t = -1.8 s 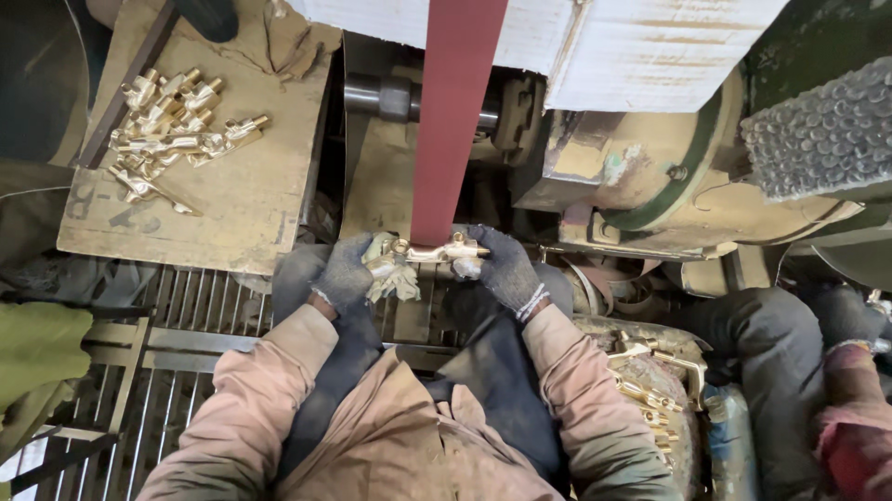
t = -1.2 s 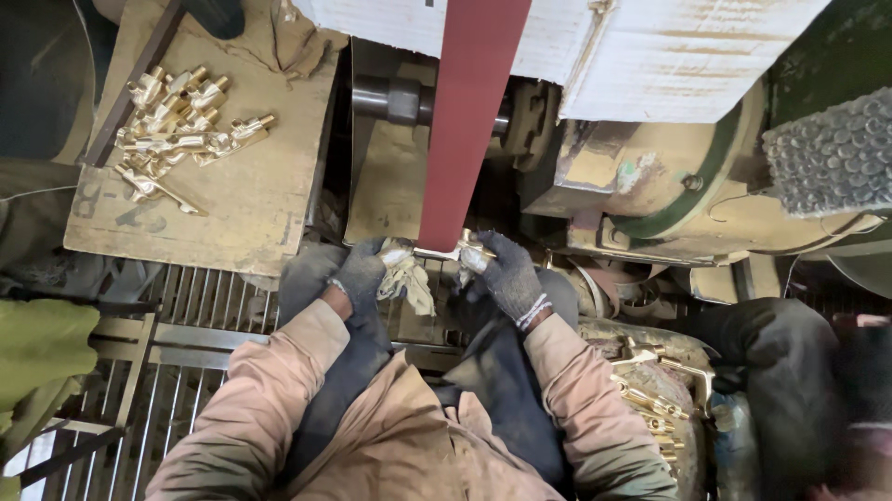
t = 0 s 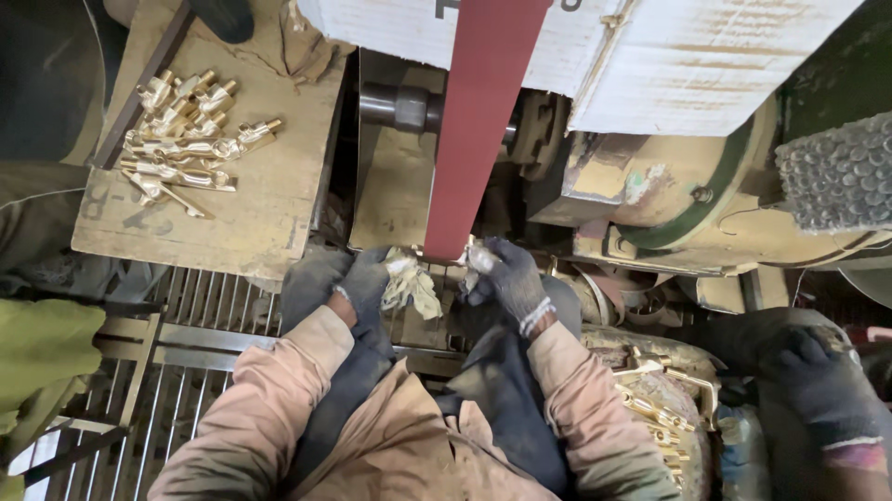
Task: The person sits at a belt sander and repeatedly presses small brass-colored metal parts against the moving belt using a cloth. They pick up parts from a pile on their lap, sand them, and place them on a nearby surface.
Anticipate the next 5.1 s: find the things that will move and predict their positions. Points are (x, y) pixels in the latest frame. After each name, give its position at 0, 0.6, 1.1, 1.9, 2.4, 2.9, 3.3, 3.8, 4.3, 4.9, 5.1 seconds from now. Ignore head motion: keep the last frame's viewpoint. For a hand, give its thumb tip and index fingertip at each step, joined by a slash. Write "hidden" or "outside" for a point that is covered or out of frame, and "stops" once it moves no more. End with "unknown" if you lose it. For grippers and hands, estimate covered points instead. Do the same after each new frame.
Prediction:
brass metal part: (446, 260) (445, 259) (458, 301) (456, 273) (449, 260) (458, 288) (472, 276) (471, 286) (653, 425) outside outside
crumpled beige cloth: (410, 287) (411, 288) (401, 319) (400, 294) (409, 289) (409, 309) (425, 294) (420, 306) (410, 314) stops
left hand: (415, 253)/(425, 240) (417, 262)/(422, 257) (405, 303)/(419, 291) (408, 280)/(414, 260) (414, 258)/(424, 248) (416, 288)/(429, 277) (433, 270)/(442, 253) (429, 284)/(443, 270) (418, 314)/(428, 297) (414, 308)/(420, 294) (413, 310)/(421, 293)
right hand: (472, 250)/(466, 254) (485, 248)/(477, 252) (481, 316)/(478, 296) (474, 289)/(481, 265) (480, 256)/(472, 254) (485, 302)/(481, 285) (495, 293)/(495, 271) (498, 305)/(495, 280) (686, 463)/(689, 437) outside/(704, 489) outside/(699, 496)

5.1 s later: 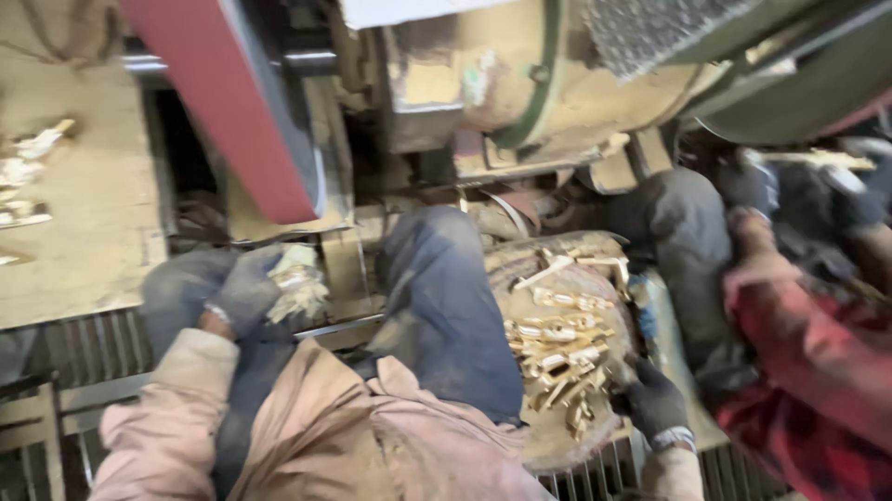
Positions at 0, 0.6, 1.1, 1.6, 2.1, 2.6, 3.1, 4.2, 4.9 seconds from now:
brass metal part: (35, 150) (35, 150) (35, 150) (44, 127) (53, 167) (320, 303) (419, 289) (346, 227) (337, 218)
crumpled beige cloth: (298, 284) (230, 265) outside outside outside (252, 341) (264, 310) (288, 259) (292, 257)
left hand: (303, 279)/(307, 259) (231, 257)/(222, 225) (11, 180)/outside outside outside (250, 325)/(236, 295) (282, 315)/(279, 278) (313, 261)/(303, 236) (312, 232)/(299, 199)
right hand: (621, 375)/(621, 356) (609, 325)/(612, 312) (419, 275)/(417, 258) (398, 255)/(398, 231) (397, 260)/(395, 239) (296, 363)/(298, 286) (431, 333)/(413, 318) (365, 239)/(374, 204) (342, 214)/(349, 181)

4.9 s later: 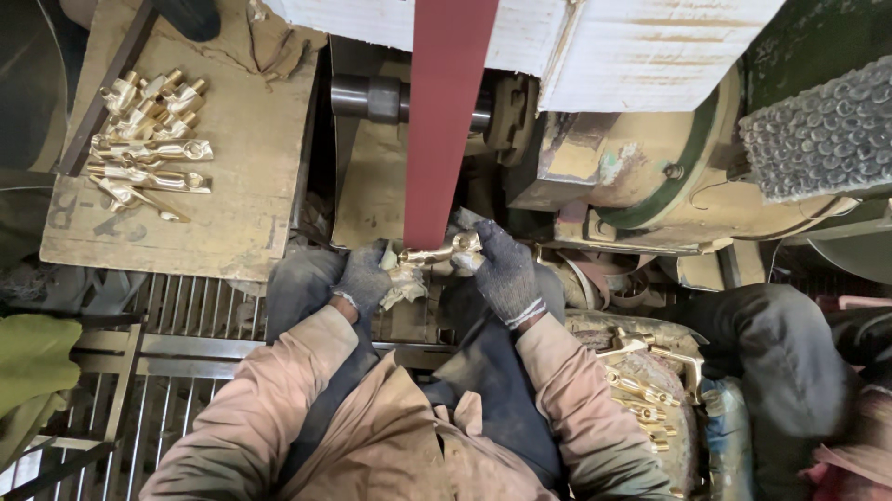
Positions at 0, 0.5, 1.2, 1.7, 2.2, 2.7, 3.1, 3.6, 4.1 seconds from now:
brass metal part: (438, 253) (435, 244) (428, 251) (429, 258) (432, 325) (428, 325) (405, 254) stops
crumpled beige cloth: (403, 281) (408, 290) (409, 297) (400, 297) (372, 320) (360, 326) (361, 260) (374, 260) (371, 260)
left hand: (426, 264)/(422, 232) (430, 270)/(435, 256) (429, 265)/(439, 258) (420, 271)/(431, 264) (395, 336)/(405, 298) (380, 345)/(392, 300) (382, 252)/(380, 217) (390, 227)/(390, 216) (385, 241)/(386, 218)
right hand: (458, 255)/(471, 227) (448, 229)/(453, 203) (441, 199)/(437, 203) (447, 210)/(442, 215) (469, 353)/(474, 312) (473, 349)/(473, 307) (445, 272)/(446, 255) (446, 239)/(438, 244) (448, 257)/(444, 243)

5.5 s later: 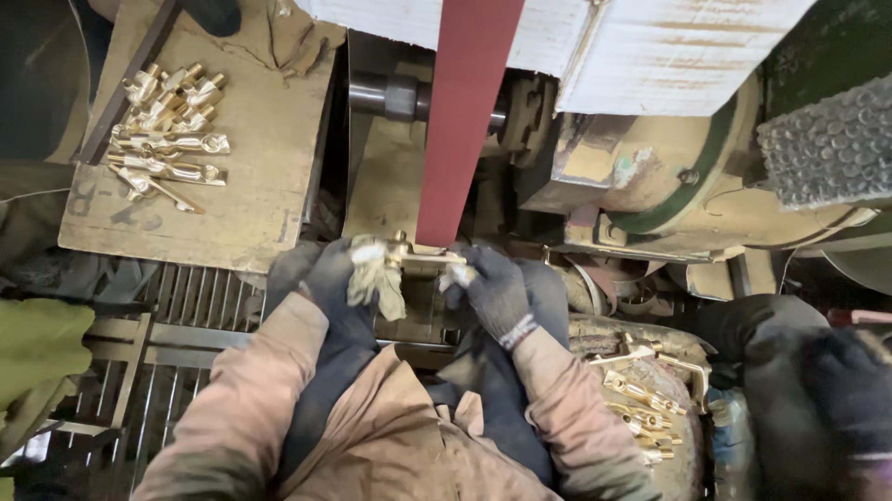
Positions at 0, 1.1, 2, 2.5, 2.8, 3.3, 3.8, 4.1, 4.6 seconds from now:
brass metal part: (422, 257) (485, 347) (447, 340) (439, 256) (441, 253) stops
crumpled beige cloth: (375, 280) (298, 320) (389, 341) (389, 267) (400, 264) (407, 265) stops
left hand: (386, 240)/(394, 240) (320, 332)/(280, 277) (407, 353)/(416, 318) (411, 273)/(409, 244) (413, 262)/(417, 243) (418, 244)/(420, 234) (409, 248)/(421, 240) (423, 246)/(425, 233) (420, 252)/(426, 242)
right hand: (454, 267)/(449, 255) (505, 332)/(466, 322) (472, 367)/(471, 312) (459, 272)/(468, 238) (464, 261)/(464, 235) (463, 245)/(462, 242) (469, 254)/(469, 230) (467, 238)/(461, 239) (477, 243)/(471, 235)

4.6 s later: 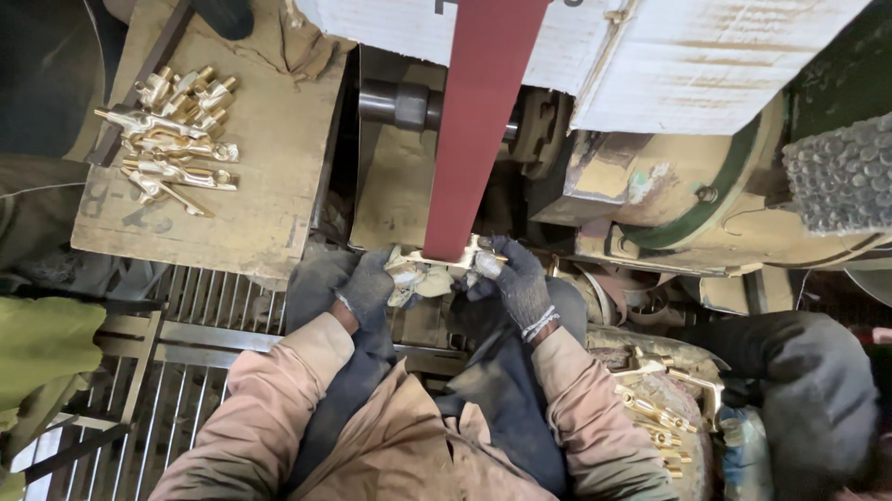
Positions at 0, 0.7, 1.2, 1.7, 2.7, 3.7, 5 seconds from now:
brass metal part: (449, 259) (450, 281) (462, 348) (461, 293) (453, 278) (466, 281) (697, 479)
crumpled beige cloth: (415, 278) (413, 299) (400, 341) (400, 297) (406, 297) (419, 288) (408, 315)
left hand: (425, 263)/(432, 252) (420, 288)/(427, 282) (420, 360)/(427, 319) (417, 313)/(417, 283) (408, 291)/(420, 280) (429, 279)/(438, 259) (410, 319)/(418, 297)
right hand: (484, 255)/(478, 246) (489, 284)/(482, 282) (488, 378)/(496, 331) (490, 321)/(495, 276) (485, 286)/(476, 270) (500, 306)/(499, 288) outside/(713, 488)

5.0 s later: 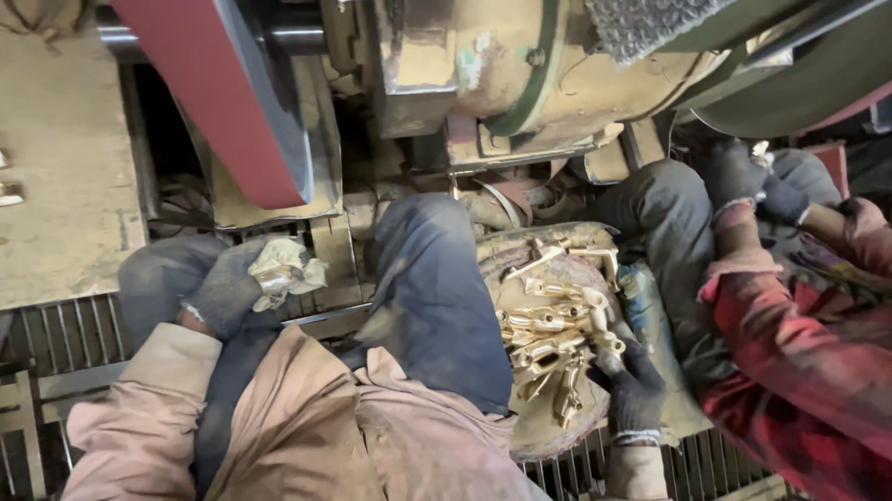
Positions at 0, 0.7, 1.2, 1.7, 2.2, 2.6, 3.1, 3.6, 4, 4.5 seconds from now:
brass metal part: outside outside outside outside outside outside (182, 292) (338, 282) (365, 287) (353, 267)
crumpled beige cloth: (286, 273) (285, 267) (203, 241) (65, 234) outside outside (31, 344) (236, 296) (266, 302) (271, 291)
left hand: (288, 276)/(292, 251) (289, 267)/(293, 238) (211, 242)/(197, 196) outside outside outside (63, 326)/(27, 317) (266, 298)/(238, 279) (234, 268)/(245, 294) (281, 282)/(288, 258)
right hand: (606, 354)/(614, 334) (611, 361)/(616, 343) (432, 246)/(432, 222) (386, 199)/(385, 177) (342, 222)/(343, 196) (248, 276)/(249, 242) (224, 326)/(217, 281) (336, 325)/(330, 262) (360, 316)/(353, 267) (364, 293)/(353, 238)

